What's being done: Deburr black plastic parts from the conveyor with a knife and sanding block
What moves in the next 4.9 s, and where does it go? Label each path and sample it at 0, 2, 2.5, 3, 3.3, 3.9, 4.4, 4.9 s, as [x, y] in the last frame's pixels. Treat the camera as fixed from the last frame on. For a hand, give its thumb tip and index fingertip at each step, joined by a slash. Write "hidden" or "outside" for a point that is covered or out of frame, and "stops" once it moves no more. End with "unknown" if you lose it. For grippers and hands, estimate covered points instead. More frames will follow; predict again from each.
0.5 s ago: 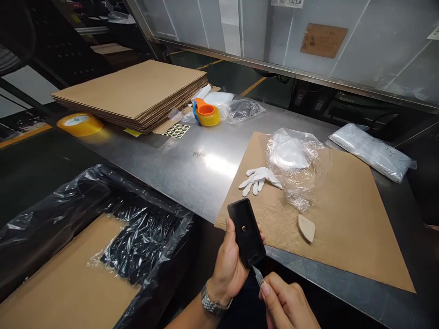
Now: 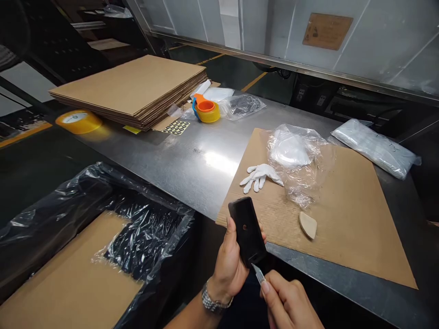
black plastic shell: [247, 231] [233, 237] [231, 240] [234, 236] [237, 235] [247, 237] stops
utility knife: [268, 292] hidden hidden hidden [274, 284] [268, 302] [291, 277] [305, 300]
left hand: [233, 217]/[258, 220] [212, 229]/[239, 223] [209, 234]/[236, 229] [213, 231]/[238, 222] [222, 225]/[243, 220] [233, 224]/[252, 226] stops

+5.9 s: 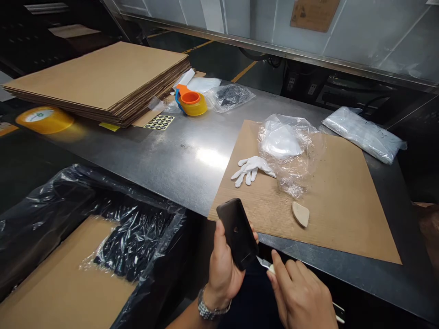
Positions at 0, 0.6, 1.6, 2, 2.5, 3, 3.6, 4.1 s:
black plastic shell: [237, 234] [237, 234] [240, 234] [241, 235] [244, 233] [253, 232] [270, 247] [274, 271]
utility knife: [297, 288] [297, 289] [298, 282] [297, 284] [287, 277] [332, 238] [332, 219] [332, 219]
left hand: [222, 220]/[247, 221] [222, 220]/[247, 221] [227, 216]/[249, 221] [229, 217]/[251, 224] [231, 219]/[254, 224] [245, 216]/[264, 223] [269, 228]/[287, 239] [272, 241]/[293, 277]
right hand: [273, 273]/[272, 251] [273, 274]/[272, 252] [280, 267]/[277, 266] [277, 267]/[278, 278] [270, 265]/[271, 283] [318, 229]/[314, 224] [258, 280]/[254, 255] [280, 232]/[273, 232]

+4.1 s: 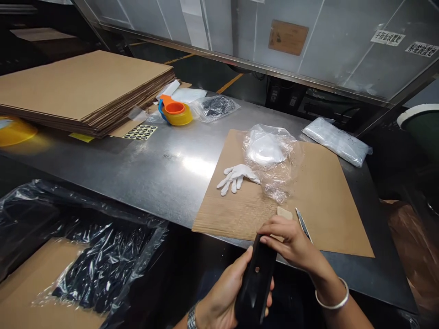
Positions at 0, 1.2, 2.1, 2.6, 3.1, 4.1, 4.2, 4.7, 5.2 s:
black plastic shell: [257, 277] [249, 257] hidden hidden hidden [256, 214] [256, 214] [256, 214] [256, 219]
small clear plastic bag: hidden hidden hidden [263, 153] [267, 152] [278, 158] [278, 163] [260, 175] [239, 195]
left hand: [256, 247]/[275, 280] [240, 232]/[258, 245] unknown
right hand: [262, 237]/[256, 238] [259, 288]/[260, 234] [267, 160]/[268, 156] [267, 159]/[267, 155] [274, 154]/[273, 155] [283, 167]/[287, 175] [278, 171]/[284, 179] [265, 190]/[266, 194] [268, 225]/[265, 227]

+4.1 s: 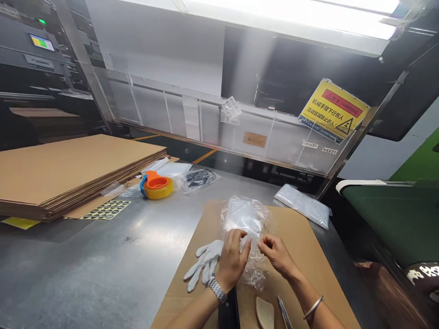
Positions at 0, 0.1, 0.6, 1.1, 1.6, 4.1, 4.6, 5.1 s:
black plastic shell: [229, 311] [229, 311] [229, 311] [230, 324] outside hidden hidden hidden
black plastic shell: hidden hidden hidden hidden hidden outside outside [245, 327]
small clear plastic bag: [251, 234] [251, 240] [235, 256] [211, 287] [221, 294] hidden hidden hidden
left hand: [250, 239]/[251, 237] [254, 247]/[253, 253] [228, 271]/[234, 260] [200, 288]/[207, 283] [214, 314]/[219, 315] unknown
right hand: [256, 243]/[261, 251] [251, 250]/[258, 256] [240, 275]/[241, 282] outside outside outside outside outside/[269, 316]

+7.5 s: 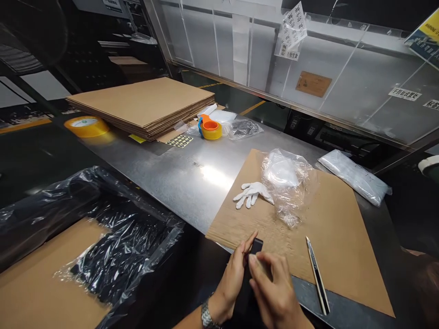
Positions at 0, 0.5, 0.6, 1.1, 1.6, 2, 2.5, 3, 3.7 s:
black plastic shell: [250, 272] [247, 271] [243, 265] [234, 264] [236, 266] [236, 269] [245, 285] [248, 288] [234, 259]
utility knife: [318, 276] [318, 276] [318, 276] [318, 276] [318, 276] [318, 276] [318, 276] [318, 276] [315, 263]
beige wedge sanding block: [259, 269] [255, 271] [239, 287] [234, 297] [278, 228] [282, 232] stops
left hand: [248, 242]/[259, 235] [243, 233]/[255, 229] [245, 233]/[255, 230] [233, 231]/[245, 236] [235, 252]/[232, 225] [241, 272]/[234, 234] [239, 283]/[261, 274] [240, 267]/[258, 284] [230, 237]/[247, 254]
right hand: [263, 272]/[255, 250] [248, 296]/[240, 272] [245, 300]/[237, 274] [240, 313]/[228, 303] [277, 235]/[278, 222] [256, 269]/[256, 245] [263, 282]/[260, 266] [265, 281]/[267, 285] [306, 251]/[311, 250]

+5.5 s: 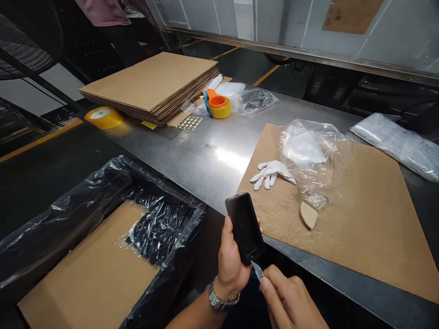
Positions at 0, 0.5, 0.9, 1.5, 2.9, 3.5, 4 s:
black plastic shell: [245, 228] [244, 229] [243, 230] [243, 230] [226, 236] [233, 232] [246, 228]
utility knife: [268, 292] [267, 294] [266, 295] [264, 296] [259, 291] [273, 278] hidden
left hand: [229, 214]/[255, 216] [229, 215]/[253, 215] [227, 217]/[252, 216] [226, 219]/[252, 219] [203, 239]/[231, 221] [215, 225]/[237, 215] [235, 213]/[253, 221]
right hand: [262, 280]/[266, 304] [261, 280]/[269, 307] [255, 279]/[266, 308] [254, 277]/[261, 306] [267, 284]/[257, 273] [270, 277]/[264, 266] unknown

